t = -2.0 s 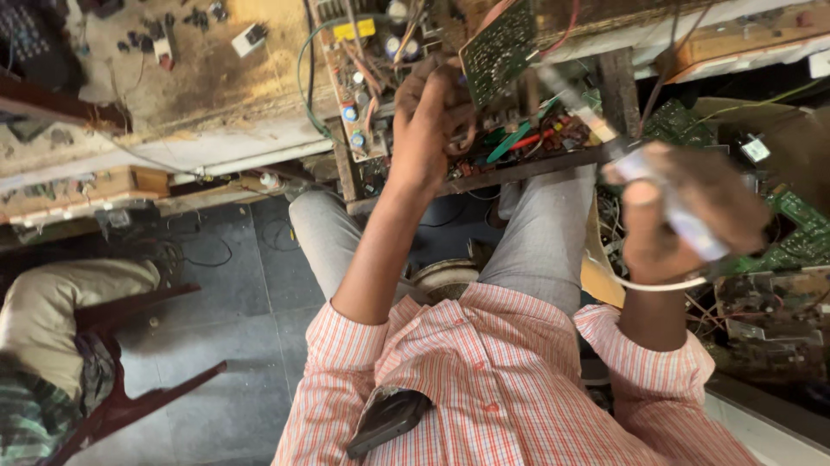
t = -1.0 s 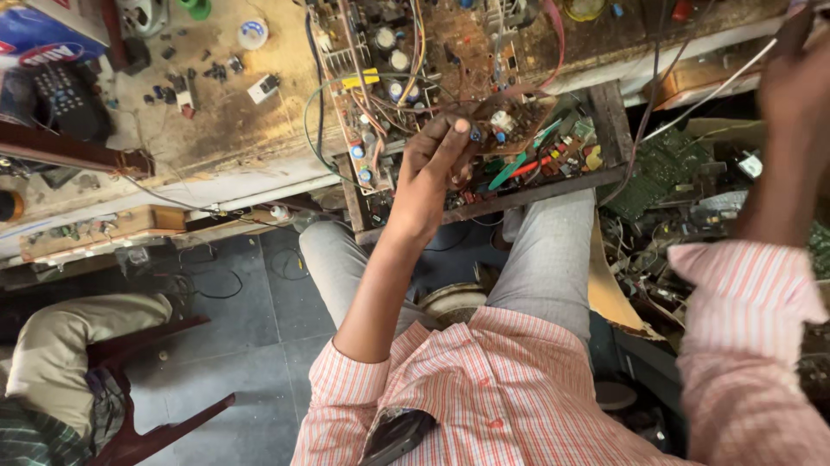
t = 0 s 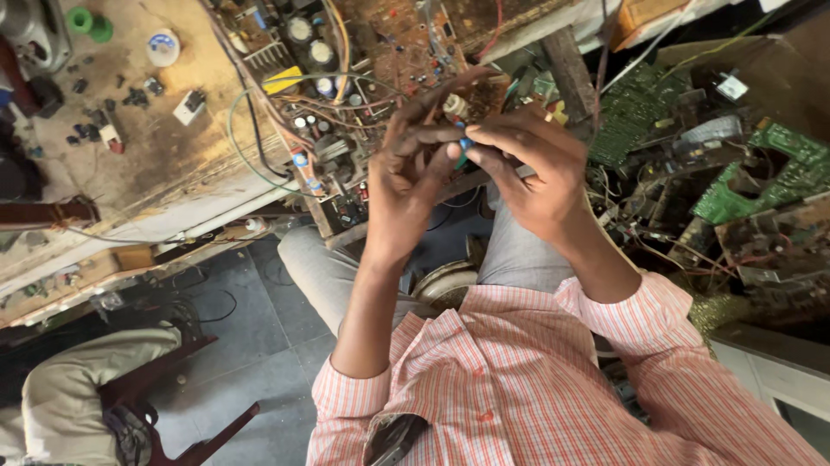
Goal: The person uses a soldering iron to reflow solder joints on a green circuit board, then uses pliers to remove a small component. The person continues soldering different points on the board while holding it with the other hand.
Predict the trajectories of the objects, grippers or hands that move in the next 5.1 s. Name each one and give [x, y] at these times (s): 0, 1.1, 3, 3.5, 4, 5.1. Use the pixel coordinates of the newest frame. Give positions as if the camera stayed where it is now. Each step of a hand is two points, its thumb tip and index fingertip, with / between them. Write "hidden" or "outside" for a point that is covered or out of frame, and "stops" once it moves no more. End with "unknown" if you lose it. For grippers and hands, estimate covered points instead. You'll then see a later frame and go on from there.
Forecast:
left hand: [456, 150]/[461, 135] [453, 237]/[436, 221] [462, 247]/[462, 238] [482, 249]/[480, 232] [586, 249]/[590, 207] unknown
right hand: [469, 152]/[472, 128] [612, 11]/[614, 0] [783, 248]/[802, 245] unknown

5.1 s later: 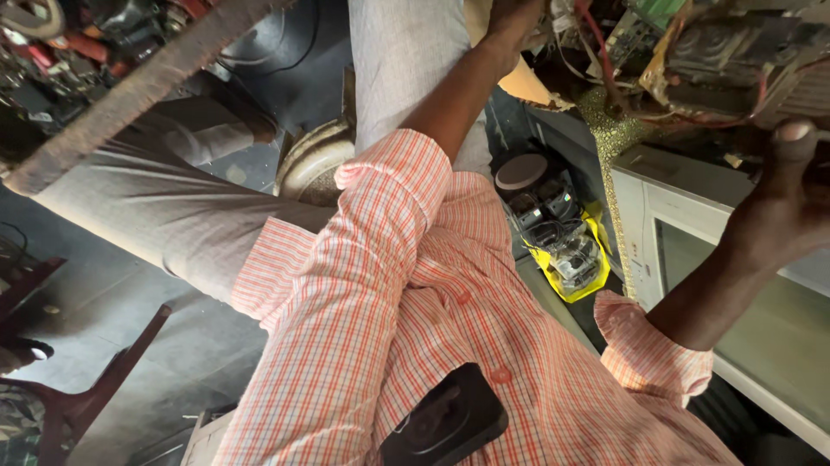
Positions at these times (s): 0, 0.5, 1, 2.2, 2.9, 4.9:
large green circuit board with red wires: [733, 62] [729, 62] [702, 63] [627, 76] [616, 83] [510, 21]
right hand: [791, 132]/[792, 128] [769, 135]/[784, 124] [740, 131]/[749, 136] [660, 118]/[670, 120] [713, 81]/[743, 34] unknown

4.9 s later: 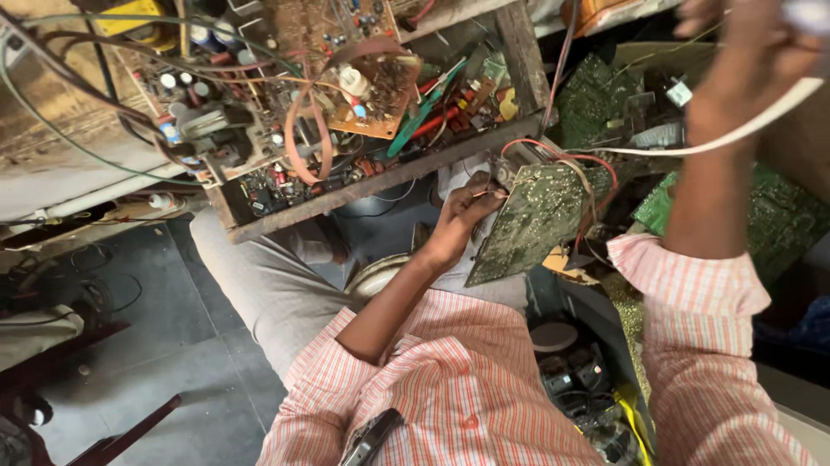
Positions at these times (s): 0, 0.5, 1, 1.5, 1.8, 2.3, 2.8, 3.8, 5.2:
soldering iron: [807, 16] [718, 122] [659, 192] [617, 243] [607, 236] [596, 234] [583, 235] [578, 240] [547, 265]
large green circuit board with red wires: [539, 217] [530, 217] [539, 215] [535, 214] [537, 212] [532, 219] [529, 222] [531, 226] [526, 233]

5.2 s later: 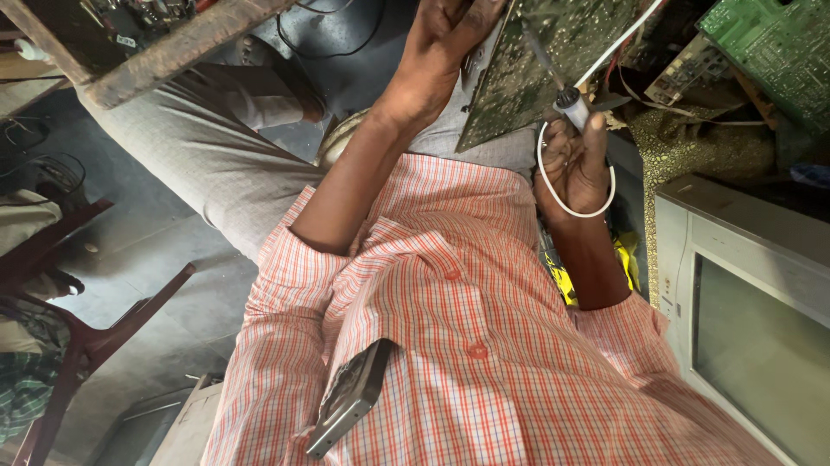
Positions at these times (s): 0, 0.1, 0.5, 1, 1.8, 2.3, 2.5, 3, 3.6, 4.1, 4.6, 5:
soldering iron: [571, 105] [571, 104] [575, 105] [604, 110] [605, 113] [607, 114] [604, 116] [601, 117] stops
left hand: [488, 10]/outside [488, 12]/outside [491, 7]/[499, 11] [490, 3]/outside [489, 8]/[494, 16] [485, 11]/[491, 13] [487, 11]/[491, 19] [475, 1]/[476, 32] [470, 3]/[476, 23] [473, 5]/[472, 29] outside/[468, 30] [481, 3]/[479, 25]
right hand: [600, 118]/[575, 105] [601, 120]/[576, 105] [603, 122]/[581, 97] [632, 136]/[625, 105] [623, 145]/[630, 111] [627, 151]/[634, 114] [623, 153]/[632, 118] [615, 157]/[630, 122] [615, 158]/[630, 122] stops

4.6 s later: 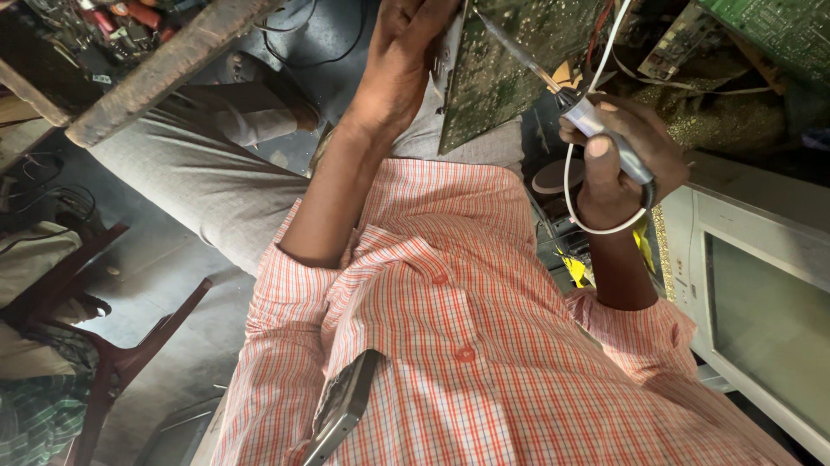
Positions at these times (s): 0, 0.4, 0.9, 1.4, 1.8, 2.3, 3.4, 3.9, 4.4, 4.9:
soldering iron: [580, 113] [581, 111] [581, 111] [580, 113] [589, 109] [591, 106] [600, 102] outside hidden hidden
large green circuit board with red wires: [519, 62] [515, 63] [514, 65] [511, 68] [511, 68] [510, 66] [519, 38] [539, 7] [537, 14] outside
left hand: outside/[439, 30] [448, 1]/[450, 23] [455, 8]/[459, 22] [457, 9]/[462, 26] [453, 11]/[457, 31] [444, 7]/[449, 33] outside/[451, 15] outside outside [511, 28]/outside
right hand: [597, 150]/[607, 110] [596, 150]/[605, 111] [599, 149]/[608, 111] [596, 150]/[603, 114] [604, 149]/[612, 113] [605, 146]/[616, 107] [616, 148]/[629, 101] outside unknown

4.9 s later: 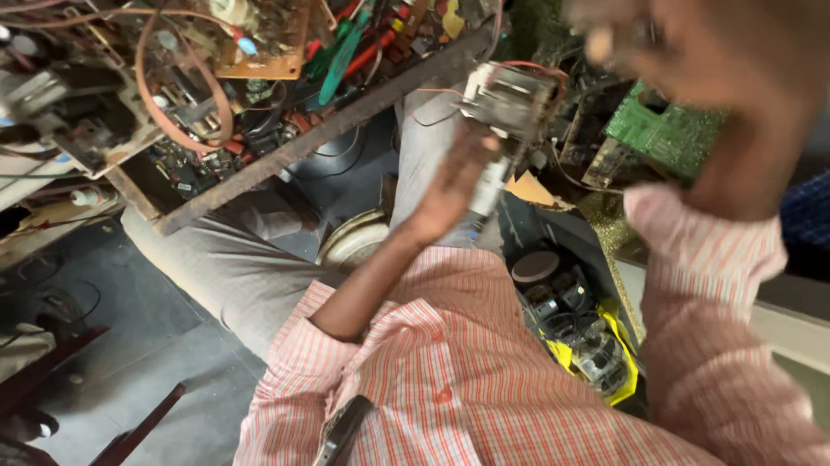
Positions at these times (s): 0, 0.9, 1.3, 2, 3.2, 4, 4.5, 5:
large green circuit board with red wires: [506, 129] [591, 142] [573, 159] stops
green toothbrush: [345, 52] [345, 52] [345, 52] [480, 40] [476, 114] [477, 90] [469, 107] [493, 56]
small round metallic component: hidden [425, 129] [376, 132] [358, 129] [401, 157] [398, 150] [385, 145] [383, 138]
left hand: [483, 157]/[493, 131] [422, 139]/[423, 122] [371, 144]/[371, 128] [354, 141]/[357, 125] [390, 167]/[397, 151] [387, 161]/[394, 147] [369, 151]/[388, 143] [366, 142]/[392, 148]
right hand: [598, 78]/[583, 36] [667, 158]/[668, 148] [545, 78]/[525, 77] [455, 38]/[468, 13] [536, 76]/[519, 82] [536, 59]/[525, 65] [521, 75]/[508, 77] [562, 46]/[552, 41]

